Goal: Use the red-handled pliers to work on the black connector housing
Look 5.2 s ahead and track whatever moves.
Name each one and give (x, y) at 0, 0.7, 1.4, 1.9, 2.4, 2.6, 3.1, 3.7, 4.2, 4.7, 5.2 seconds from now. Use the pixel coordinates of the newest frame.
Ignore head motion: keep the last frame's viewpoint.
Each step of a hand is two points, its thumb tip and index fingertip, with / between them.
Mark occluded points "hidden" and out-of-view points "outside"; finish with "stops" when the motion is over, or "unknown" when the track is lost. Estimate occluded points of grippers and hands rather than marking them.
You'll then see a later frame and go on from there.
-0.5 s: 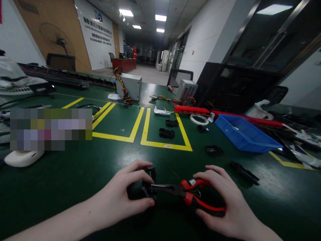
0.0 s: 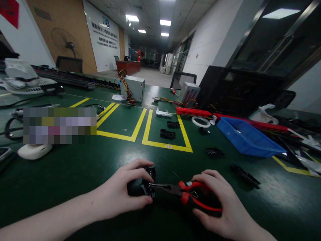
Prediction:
black connector housing: (145, 183) (141, 185) (142, 191) (142, 190) (142, 191) (142, 190) (141, 187) stops
left hand: (149, 198)/(154, 185) (150, 200)/(154, 183) (151, 214)/(156, 187) (149, 204)/(161, 185) (150, 205)/(161, 183) (149, 206)/(160, 184) (149, 202)/(157, 186) (148, 207)/(152, 187) (149, 206)/(154, 186) (148, 208)/(152, 187) (149, 208)/(151, 187)
right hand: (196, 205)/(192, 181) (196, 207)/(190, 181) (195, 207)/(185, 178) (194, 205)/(187, 181) stops

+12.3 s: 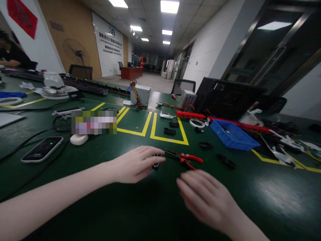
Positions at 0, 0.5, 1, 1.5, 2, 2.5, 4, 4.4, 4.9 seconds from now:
red-handled needle-nose pliers: (184, 159) (179, 154) (186, 153) (181, 160) (179, 163) (177, 160) (183, 162) (181, 162) (181, 163)
left hand: (149, 169)/(164, 162) (158, 163)/(169, 156) (161, 164)/(164, 157) (163, 166)/(166, 160) (162, 167)/(167, 158) (160, 167)/(162, 159) (163, 171)/(164, 160) (165, 171)/(161, 160) (166, 171)/(165, 160)
right hand: (186, 186)/(180, 177) (177, 157)/(179, 153) (183, 156)/(185, 149) (180, 163)/(180, 157) (178, 166)/(179, 159) (176, 162)/(177, 154) (182, 165)/(183, 156) (181, 164)/(181, 157) (180, 166)/(181, 159)

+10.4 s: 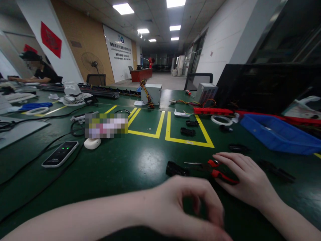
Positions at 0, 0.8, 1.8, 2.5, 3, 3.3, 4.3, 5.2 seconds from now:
red-handled needle-nose pliers: (212, 169) (213, 175) (214, 173) (213, 175) (213, 176) stops
left hand: (214, 222)/(207, 208) (180, 182)/(187, 175) (182, 178)/(188, 169) (187, 180)/(178, 172) (187, 184)/(180, 173) (187, 184)/(180, 173) (186, 186)/(183, 173) (187, 185)/(183, 173)
right hand: (219, 172)/(213, 156) (213, 182)/(214, 165) (215, 181)/(214, 163) (214, 182)/(216, 167) (215, 184)/(215, 170) (215, 184)/(215, 169) (214, 185)/(215, 168) (215, 185)/(216, 166)

